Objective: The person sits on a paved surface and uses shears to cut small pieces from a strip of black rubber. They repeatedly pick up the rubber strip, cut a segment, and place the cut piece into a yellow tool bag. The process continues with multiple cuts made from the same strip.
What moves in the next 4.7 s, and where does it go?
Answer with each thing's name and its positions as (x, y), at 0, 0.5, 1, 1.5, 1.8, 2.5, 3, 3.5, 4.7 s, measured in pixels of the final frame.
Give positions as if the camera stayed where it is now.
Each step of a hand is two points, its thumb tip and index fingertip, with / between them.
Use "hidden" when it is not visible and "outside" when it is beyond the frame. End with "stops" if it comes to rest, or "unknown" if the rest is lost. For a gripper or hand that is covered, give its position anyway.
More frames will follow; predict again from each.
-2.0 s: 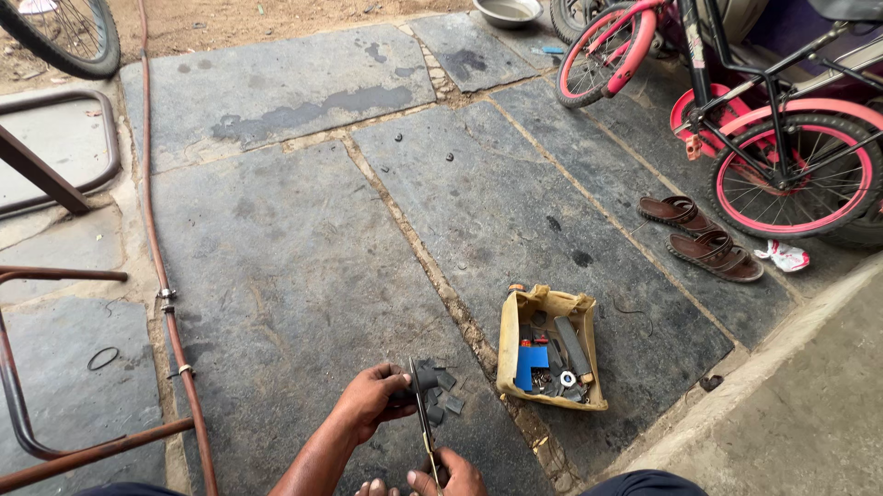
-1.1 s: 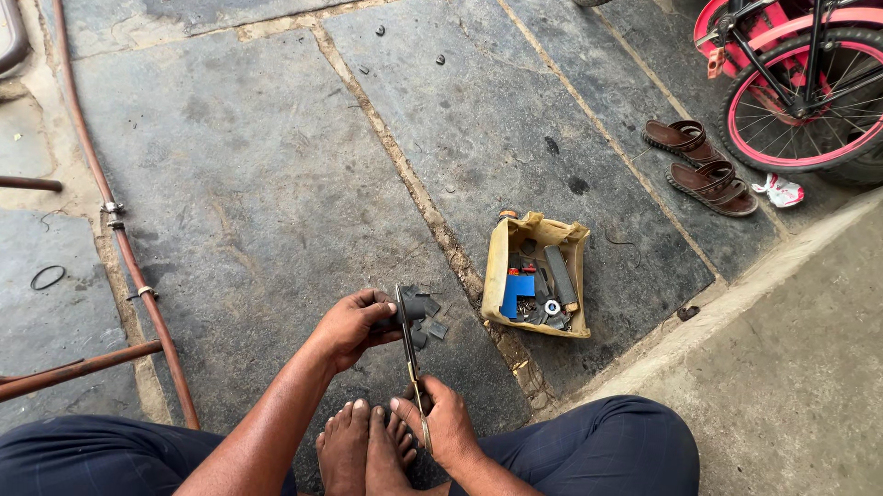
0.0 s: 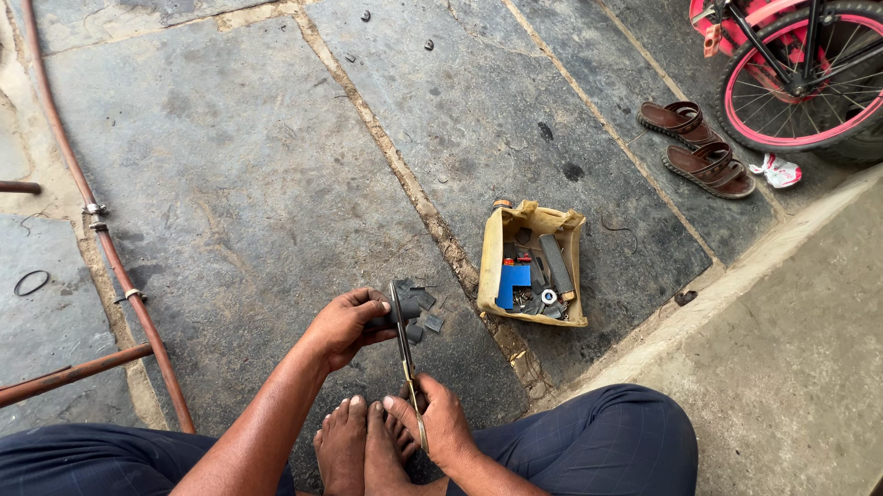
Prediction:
black rubber strip: (393, 314) (396, 316) (380, 321) (381, 312) (389, 315) (384, 318) (376, 323) (384, 324) (392, 314)

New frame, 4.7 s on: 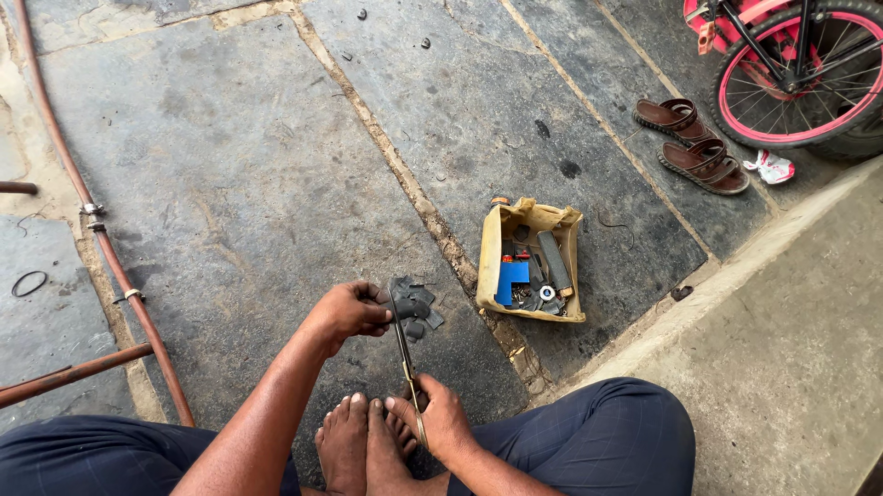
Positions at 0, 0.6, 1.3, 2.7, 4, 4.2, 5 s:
metal shears with brass handles: (407, 364) (405, 364) (406, 366) (432, 351) (573, 246) (569, 246) (562, 245)
yellow tool box: (531, 262) (531, 262) (531, 262) (531, 262) (522, 254) (502, 245) (493, 235)
pile of cut black rubber pieces: (418, 306) (418, 306) (418, 306) (418, 306) (418, 306) (418, 306) (435, 359)
left hand: (387, 314)/(386, 304) (381, 300)/(382, 304) (383, 306)/(380, 308) (374, 313)/(363, 300) (487, 270)/(459, 245) (463, 258)/(438, 230) (440, 362)/(433, 336)
right hand: (388, 402)/(407, 399) (386, 402)/(407, 403) (386, 401)/(408, 404) (414, 384)/(432, 390) (558, 268)/(578, 270) (555, 270)/(575, 272) (550, 271)/(567, 273)

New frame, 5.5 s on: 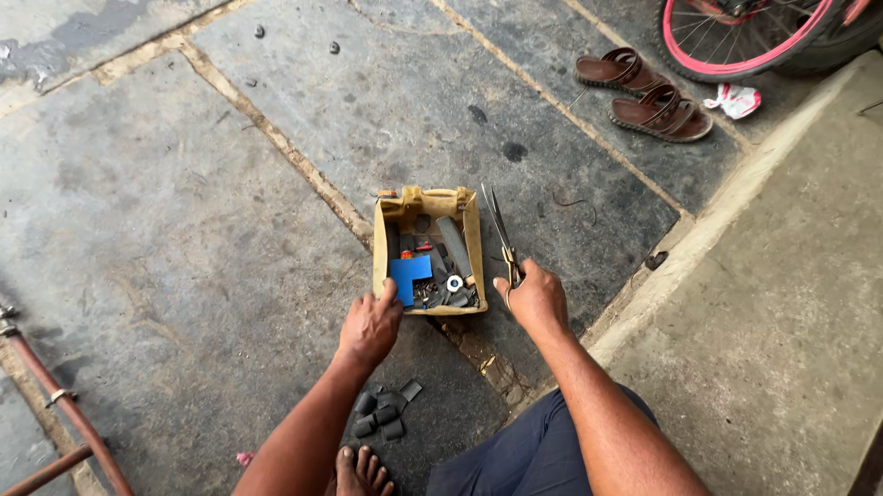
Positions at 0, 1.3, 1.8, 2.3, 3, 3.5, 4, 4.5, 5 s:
metal shears with brass handles: (508, 252) (501, 254) (501, 259) (472, 376) (414, 467) (411, 469) (415, 473) (419, 471) (426, 472)
yellow tool box: (430, 254) (335, 286) stops
small black rubber patch: hidden hidden (389, 350) (365, 372) (345, 417) (353, 420) (358, 421) (363, 421) (366, 420)
left hand: (392, 315)/(391, 308) (409, 384)/(409, 379) (396, 357)/(402, 353) (362, 371)/(369, 369) (353, 406)/(361, 409) (363, 414)/(372, 416) stops
right hand: (497, 282)/(518, 280) (491, 283)/(516, 278) (493, 287)/(515, 284) (446, 418)/(486, 393) outside/(433, 480) outside/(428, 477) outside/(426, 485) outside/(431, 495) outside

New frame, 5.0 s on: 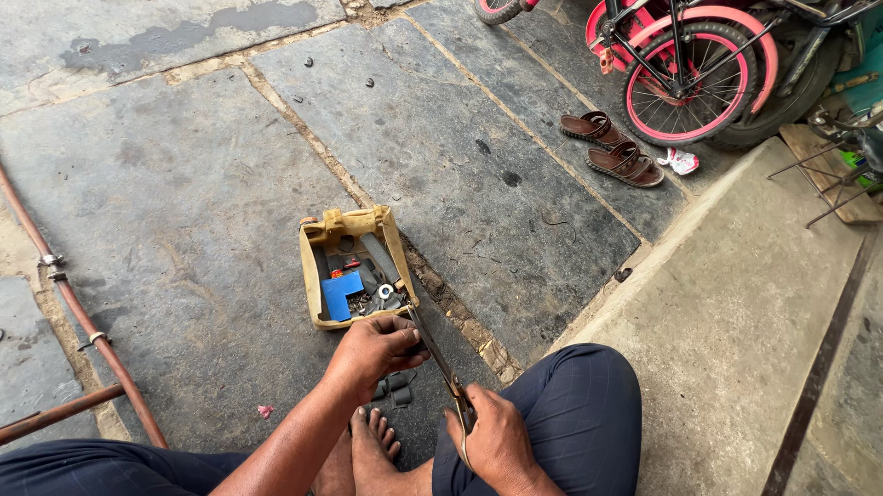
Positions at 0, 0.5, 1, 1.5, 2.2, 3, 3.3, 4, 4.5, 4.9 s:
metal shears with brass handles: (454, 384) (506, 351) (451, 376) (451, 374) (452, 376) (458, 377) (459, 373) (459, 370) (488, 373) (498, 352)
left hand: (416, 332)/(419, 336) (423, 329)/(420, 331) (405, 315)/(410, 315) (413, 319)/(416, 324) (415, 326)/(419, 331) (415, 322)/(419, 326) (418, 323)/(420, 326) (422, 333)/(426, 336) (426, 369)/(434, 359) (421, 326)/(419, 324)
right hand: (447, 416)/(462, 405) (481, 376)/(499, 379) (441, 412)/(464, 387) (438, 411)/(459, 382) (437, 411)/(458, 387) (442, 405)/(462, 394) (443, 403)/(465, 374) (444, 404)/(465, 372) (497, 389)/(504, 367) (481, 379)/(503, 363)

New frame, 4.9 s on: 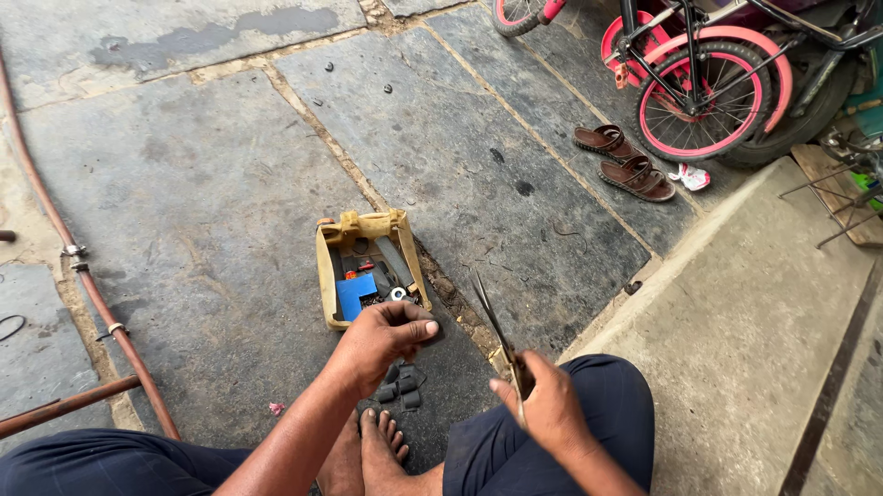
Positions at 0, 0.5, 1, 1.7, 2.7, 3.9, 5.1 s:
metal shears with brass handles: (509, 357) (468, 378) (459, 375) (457, 375) (460, 379) (494, 376) (453, 354)
small black rubber patch: (428, 332) (420, 328) (420, 332) (422, 332) (429, 333) (423, 348) (408, 315)
left hand: (435, 327)/(432, 326) (420, 315)/(425, 318) (422, 321)/(427, 325) (424, 322)/(428, 327) (426, 322)/(430, 326) (434, 367)/(439, 359) (406, 300)/(409, 303)
right hand: (492, 382)/(513, 368) (455, 414)/(478, 384) (438, 409)/(464, 383) (437, 410)/(463, 383) (441, 408)/(461, 391) (502, 394)/(506, 373) (441, 389)/(463, 361)

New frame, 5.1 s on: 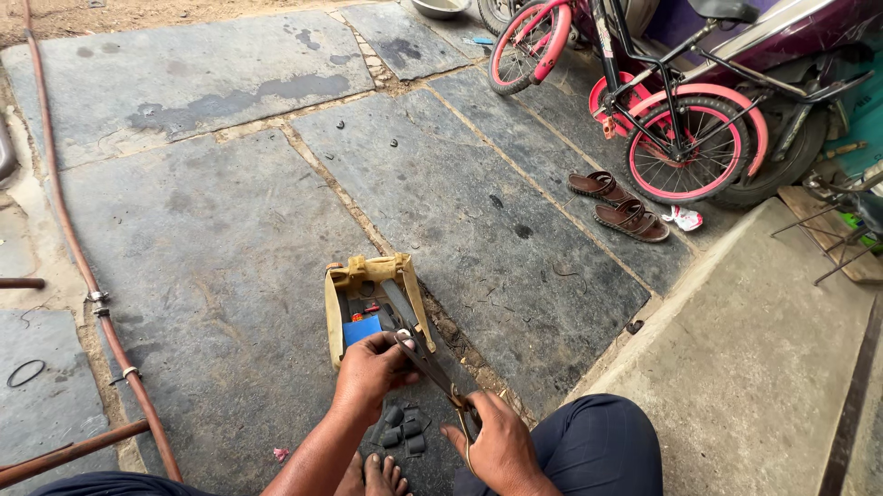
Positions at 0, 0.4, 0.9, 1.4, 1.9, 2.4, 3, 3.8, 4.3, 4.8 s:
metal shears with brass handles: (454, 395) (453, 396) (452, 399) (455, 402) (490, 416) (475, 414) (499, 405) (459, 395) (455, 395) (475, 389)
small black rubber patch: (410, 357) (411, 358) (411, 358) (414, 357) (438, 377) (433, 383) (425, 379) (426, 365) stops
left hand: (407, 342)/(411, 345) (413, 347)/(417, 352) (411, 348)/(414, 352) (412, 349)/(415, 353) (438, 366)/(439, 369) (436, 375)/(444, 376) (439, 393)/(441, 390) (425, 351)/(428, 352) (426, 353)/(429, 354) (416, 362)/(417, 360)
right hand: (443, 432)/(465, 403) (442, 434)/(463, 406) (443, 434)/(460, 414) (450, 433)/(464, 420) (475, 446)/(497, 439) (466, 450)/(482, 419) (508, 429)/(514, 414) (448, 428)/(468, 406) (445, 424)/(463, 401) (486, 411)/(489, 398)

